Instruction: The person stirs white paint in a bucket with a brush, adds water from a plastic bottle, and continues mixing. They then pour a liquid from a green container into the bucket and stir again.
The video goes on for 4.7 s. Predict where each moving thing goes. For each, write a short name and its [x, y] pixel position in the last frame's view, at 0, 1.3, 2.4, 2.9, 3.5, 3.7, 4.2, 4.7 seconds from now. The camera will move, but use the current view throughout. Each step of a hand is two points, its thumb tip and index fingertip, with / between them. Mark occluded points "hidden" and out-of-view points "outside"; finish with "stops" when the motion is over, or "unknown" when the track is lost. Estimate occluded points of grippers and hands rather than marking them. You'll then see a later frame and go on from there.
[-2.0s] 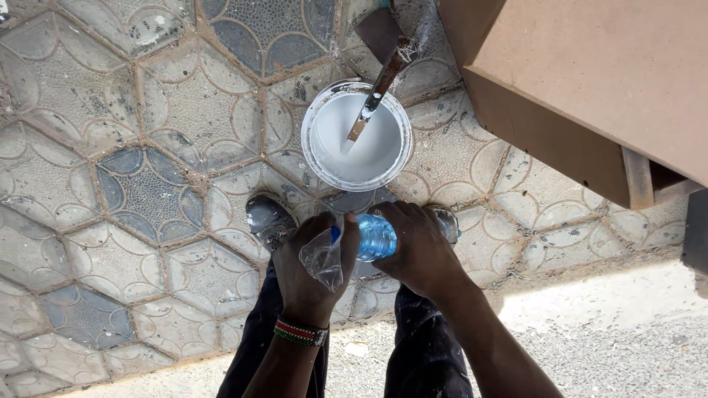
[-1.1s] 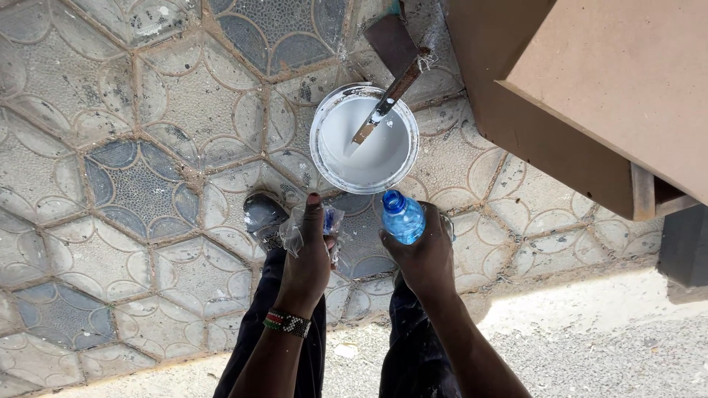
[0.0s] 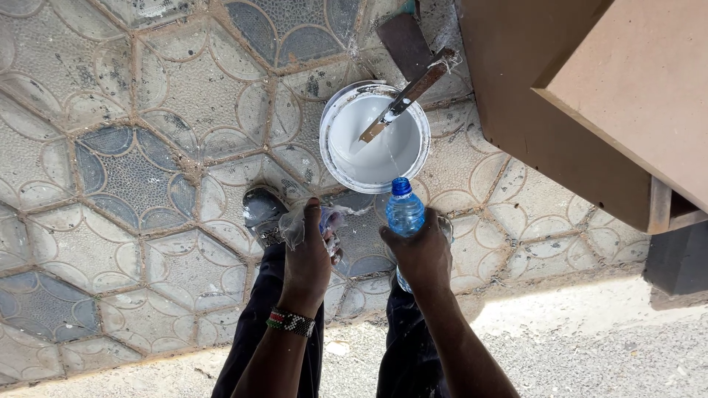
blue plastic water bottle: [406, 223] [370, 222] [283, 213] [260, 230] [234, 267] [261, 205] [210, 152] outside
blue bottle cap: [325, 219] [338, 199] [289, 189] [258, 210] [231, 215] [234, 179] [240, 106] outside
clear plastic wrap scrap: [303, 224] [302, 226] [228, 190] [228, 172] [245, 147] [249, 140] [211, 94] outside
left hand: [315, 199]/[330, 214] [344, 205]/[336, 183] [306, 226]/[270, 181] [274, 264]/[275, 209] [245, 302]/[271, 246] [278, 226]/[259, 188] [243, 149]/[204, 109] [249, 141]/[237, 112]
right hand: [385, 230]/[415, 221] [358, 238]/[378, 206] [302, 258]/[294, 190] [265, 223]/[243, 192] [202, 249]/[254, 202] [247, 151]/[294, 165] [213, 127]/[244, 106] outside

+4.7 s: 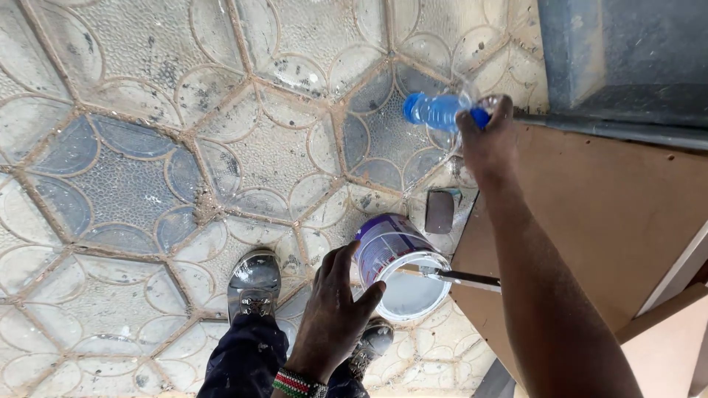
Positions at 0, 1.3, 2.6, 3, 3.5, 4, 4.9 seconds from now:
paintbrush with dark handle: [456, 277] [432, 320] [407, 305] [418, 320] [410, 337] [425, 311] [443, 316]
left hand: [379, 287]/[358, 241] [380, 326]/[369, 299] [371, 319]/[368, 294] [380, 326]/[375, 297] [368, 320]/[367, 293] [368, 315]/[367, 293] [367, 314]/[368, 291]
right hand: [464, 114]/[485, 106] [430, 336]/[435, 314] [409, 312]/[411, 301] [416, 334]/[425, 317] [411, 346]/[409, 333] [425, 315]/[428, 304] [444, 319]/[443, 310]

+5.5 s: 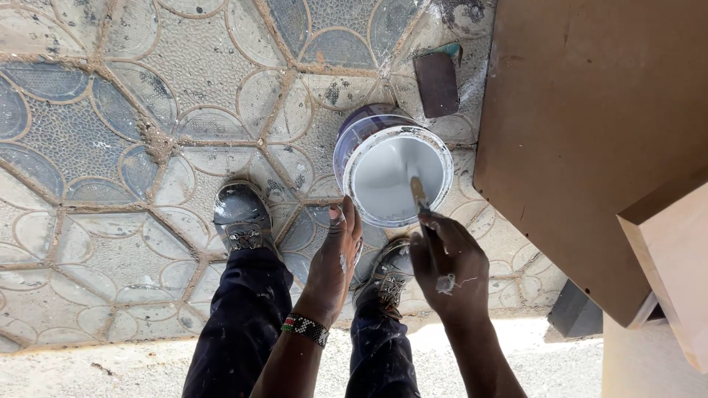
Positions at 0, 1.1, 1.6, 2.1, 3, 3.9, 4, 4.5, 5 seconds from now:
paintbrush with dark handle: [429, 229] [421, 226] [415, 200] [377, 215] [384, 232] [400, 229] [425, 222] [379, 216] [410, 234]
right hand: [418, 232]/[419, 216] [411, 225]/[408, 212] [405, 197]/[409, 173] [364, 216]/[362, 202] [375, 239]/[373, 224] [398, 247]/[397, 224] [413, 242]/[418, 220] [363, 222]/[361, 206] [402, 240]/[397, 224]

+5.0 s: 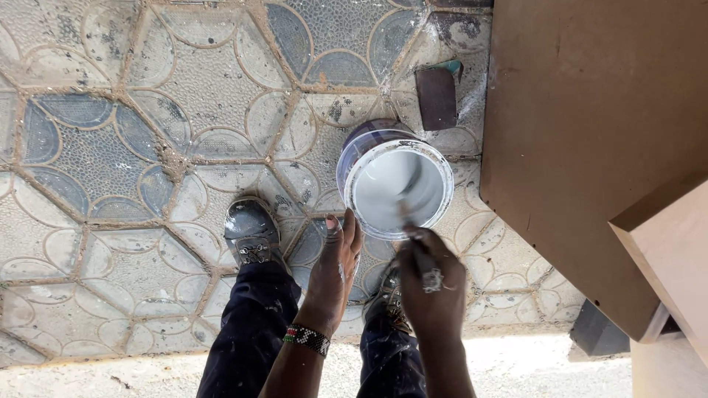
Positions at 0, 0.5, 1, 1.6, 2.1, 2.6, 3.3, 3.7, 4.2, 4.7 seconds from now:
paintbrush with dark handle: [415, 243] [403, 209] [425, 244] [411, 197] [430, 237] [434, 244] [422, 247] [422, 246] [431, 252] [401, 217]
right hand: [407, 250]/[401, 234] [392, 215]/[392, 197] [418, 246]/[416, 235] [404, 200]/[403, 188] [428, 239]/[421, 239] [439, 258]/[437, 243] [419, 263]/[422, 243] [421, 254]/[417, 246] [437, 261]/[436, 251] [390, 232]/[387, 209]

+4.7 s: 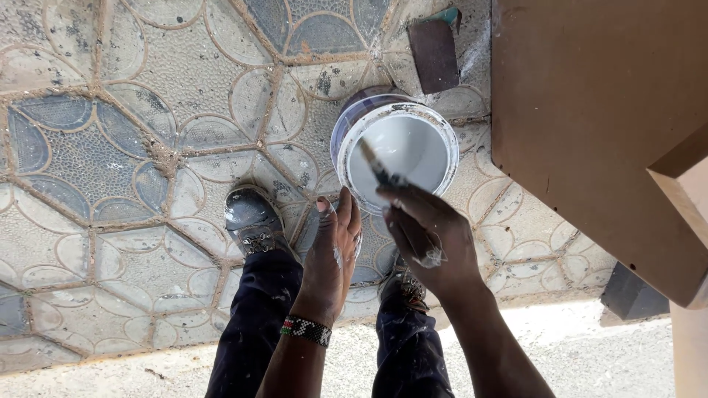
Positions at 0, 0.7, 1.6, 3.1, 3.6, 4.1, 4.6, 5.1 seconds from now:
white and purple paint bucket: [395, 154] [395, 154] [395, 154] [342, 220] outside outside outside hidden
paintbrush with dark handle: [394, 195] [419, 229] [426, 234] [380, 289] outside outside outside hidden
left hand: [320, 203]/[346, 187] [310, 208]/[343, 190] [305, 201]/[342, 186] [320, 291]/[328, 278] outside/[32, 385] outside outside unknown
right hand: [384, 212]/[377, 187] [409, 245]/[411, 225] [418, 258]/[429, 235] [375, 321]/[385, 261] outside outside outside unknown

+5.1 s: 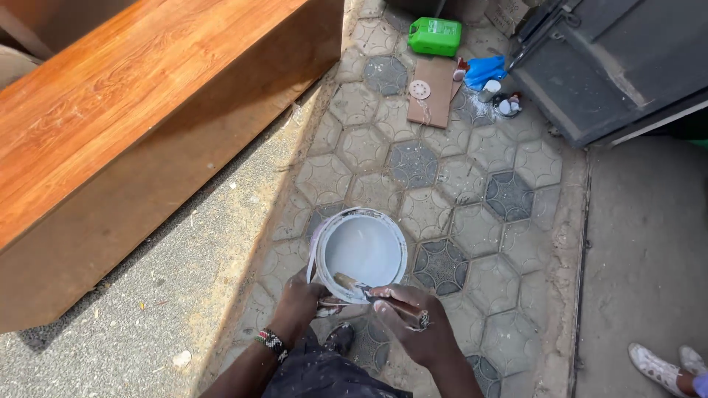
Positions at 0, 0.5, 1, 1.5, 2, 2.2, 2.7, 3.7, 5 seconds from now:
white and purple paint bucket: [358, 255] [343, 132] outside outside outside outside outside outside outside
paintbrush with dark handle: [377, 296] [388, 121] outside outside outside outside outside outside outside
left hand: [325, 296]/[337, 281] [318, 167]/[323, 147] [316, 23]/[317, 18] outside outside outside outside outside outside
right hand: [378, 307]/[372, 295] [378, 124]/[379, 122] outside outside outside outside outside outside outside

